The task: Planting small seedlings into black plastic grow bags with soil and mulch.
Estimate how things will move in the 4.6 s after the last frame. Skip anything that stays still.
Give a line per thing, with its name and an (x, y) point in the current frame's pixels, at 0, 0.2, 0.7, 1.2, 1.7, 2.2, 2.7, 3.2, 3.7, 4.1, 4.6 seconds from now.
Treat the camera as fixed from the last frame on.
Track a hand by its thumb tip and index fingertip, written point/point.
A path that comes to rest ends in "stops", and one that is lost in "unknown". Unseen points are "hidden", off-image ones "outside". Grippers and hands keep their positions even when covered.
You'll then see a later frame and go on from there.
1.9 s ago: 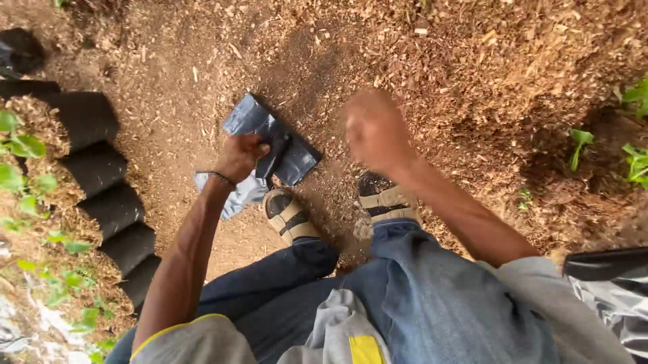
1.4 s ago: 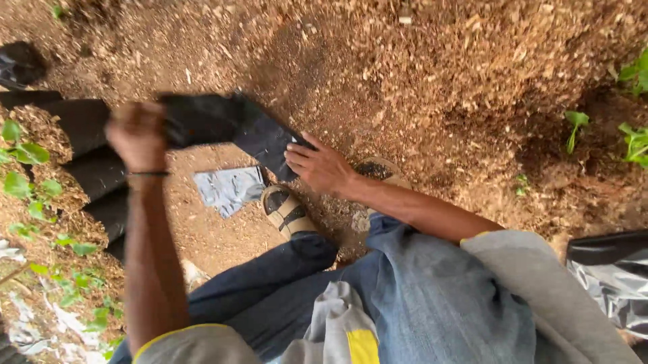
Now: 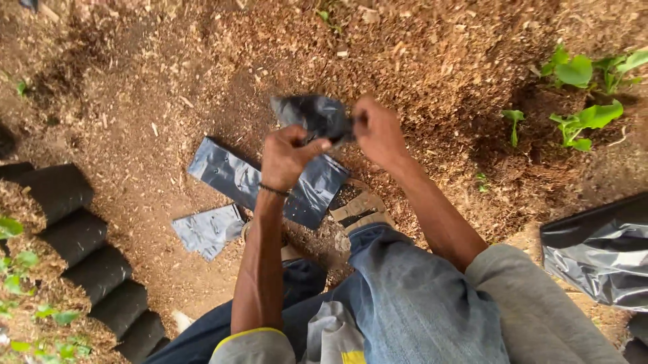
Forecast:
black plastic grow bag: (316, 117) (325, 110) (326, 122) (349, 127) (273, 122) (294, 107) (340, 89) (335, 106) (348, 109) stops
left hand: (311, 133)/(302, 145) (302, 134)/(294, 141) (303, 131)/(291, 141) (335, 138)/(330, 145) (262, 147)/(223, 140) (291, 107)/(290, 96) (320, 95)/(309, 69) (354, 111)/(351, 81) (317, 118)/(305, 96) (318, 121)/(306, 102) (332, 91)/(323, 83)
right hand: (358, 123)/(356, 118) (361, 122)/(354, 108) (347, 124)/(343, 107) (337, 132)/(330, 135) (341, 106)/(334, 82) (391, 33)/(425, 10) (395, 108)/(409, 55) (414, 71)/(408, 76) (355, 104)/(354, 87) (353, 119)/(350, 124) (430, 80)/(438, 33)

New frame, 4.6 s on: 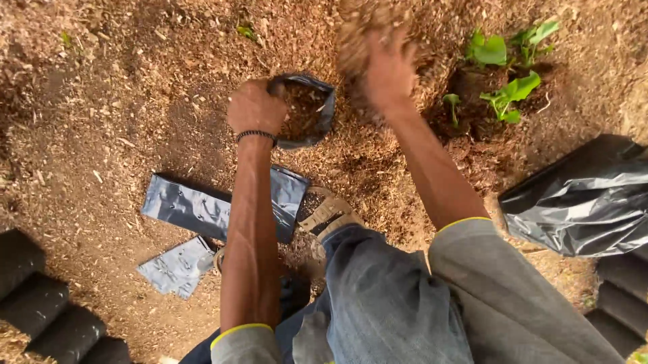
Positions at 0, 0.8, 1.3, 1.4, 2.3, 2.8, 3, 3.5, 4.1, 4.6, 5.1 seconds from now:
black plastic grow bag: (302, 109) (303, 113) (308, 118) (304, 123) (305, 114) (303, 119) (307, 119) (304, 117) (305, 119) (310, 120) (324, 127)
left hand: (284, 97)/(274, 89) (276, 93)/(273, 94) (273, 135)/(276, 128) (264, 132)/(265, 125) (273, 134)/(263, 129) (272, 138)/(263, 136) (267, 132)/(259, 123) (277, 136)/(262, 129) (269, 124)/(263, 115) (279, 141)/(268, 119) (307, 160)/(302, 129)
right hand: (383, 71)/(383, 23) (313, 95)/(302, 97) (311, 158)/(312, 154) (315, 157)/(314, 152) (315, 149)/(302, 144) (295, 124)/(301, 127) (297, 128)/(301, 129) (289, 116)/(293, 121) (297, 125)/(301, 126) (312, 151)/(297, 145) (323, 156)/(317, 138)

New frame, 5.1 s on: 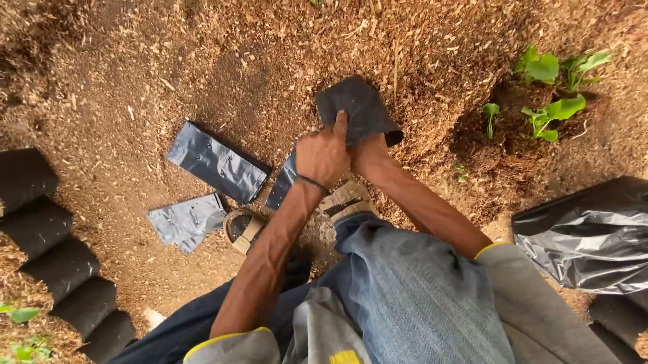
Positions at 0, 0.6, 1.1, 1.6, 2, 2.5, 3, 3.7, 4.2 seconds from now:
black plastic grow bag: (354, 109) (339, 79) (332, 85) (329, 92) (345, 77) (355, 83) (354, 74) (333, 89) (339, 83)
left hand: (334, 139)/(335, 106) (300, 92)/(295, 85) (305, 104)/(297, 99) (303, 109)/(287, 102) (310, 89)/(304, 84) (299, 66)/(321, 83) (309, 105)/(303, 107) (310, 109)/(297, 108) (317, 99)/(287, 83)
right hand: (347, 139)/(344, 121) (324, 109)/(330, 109) (319, 95)/(319, 94) (319, 101)/(323, 107) (336, 109)/(339, 110) (356, 110)/(355, 92) (347, 100)/(347, 91) (325, 95)/(326, 96) (327, 89)/(330, 92)

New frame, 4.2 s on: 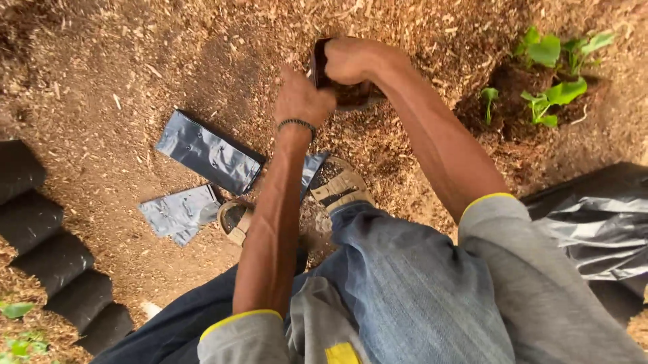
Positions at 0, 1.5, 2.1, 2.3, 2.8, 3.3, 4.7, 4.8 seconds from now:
black plastic grow bag: (342, 79) (333, 73) (331, 69) (330, 78) (332, 94) (330, 91) (336, 72) (329, 79)
left hand: (318, 95)/(287, 76) (311, 99)/(293, 94) (299, 82)/(261, 58) (324, 107)/(259, 76) (302, 71)/(284, 59) (307, 84)/(282, 61) (292, 85)/(288, 61) (286, 88)/(280, 75)
right hand: (329, 84)/(333, 88) (334, 86)/(331, 81) (324, 62)/(319, 57) (339, 62)/(334, 50) (337, 56)/(342, 21) (367, 70)/(356, 62) (332, 99)/(320, 93) (331, 101)/(317, 91)

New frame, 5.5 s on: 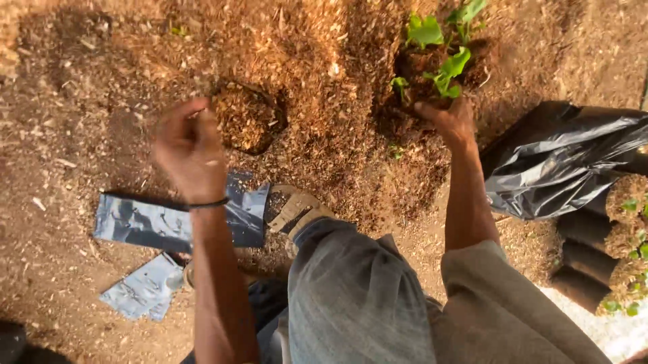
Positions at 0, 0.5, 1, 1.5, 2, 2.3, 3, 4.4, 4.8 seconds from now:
black plastic grow bag: (246, 117) (246, 117) (246, 117) (246, 117) (246, 117) (246, 117) (227, 118) (239, 119) (243, 123)
green seedling with root ball: (443, 86) (346, 91) (152, 84) (204, 54) (317, 70) (325, 73) (209, 142) (202, 134) (202, 134)
left hand: (200, 115)/(203, 102) (351, 143)/(306, 70) (171, 113)/(162, 68) (233, 86)/(190, 24) (256, 147)/(257, 121) (249, 144)/(254, 133) (208, 124)/(190, 103) (199, 102)/(192, 91) (205, 113)/(199, 105)
right hand: (423, 103)/(438, 84) (328, 97)/(339, 63) (173, 88)/(155, 55) (205, 22)/(216, 12) (318, 53)/(333, 48) (334, 54)/(356, 52) (227, 155)/(214, 134) (254, 74)/(243, 34) (165, 96)/(182, 59)

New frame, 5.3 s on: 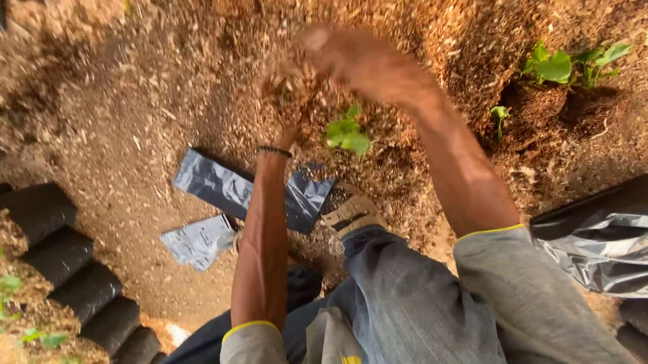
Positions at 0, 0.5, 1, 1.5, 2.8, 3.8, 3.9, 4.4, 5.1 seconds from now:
black plastic grow bag: (329, 116) (331, 109) (329, 109) (337, 109) (316, 135) (320, 121) (314, 118) (316, 118) (325, 120)
green seedling with root ball: (344, 129) (344, 129) (344, 129) (329, 96) (315, 130) (325, 129) (312, 113) (316, 125) (323, 113)
left hand: (296, 87)/(305, 87) (318, 87)/(314, 64) (292, 100)/(291, 92) (355, 94)/(340, 59) (335, 137)/(318, 100) (330, 131)/(318, 114) (326, 127)/(314, 108) (313, 138)/(316, 106) (301, 111)/(301, 123)
right hand: (331, 38)/(319, 20) (367, 90)/(355, 31) (305, 64)/(294, 24) (390, 90)/(391, 55) (379, 150)/(402, 106) (362, 103)/(339, 68) (375, 110)/(368, 77) (349, 109)/(344, 99) (370, 147)/(364, 144)

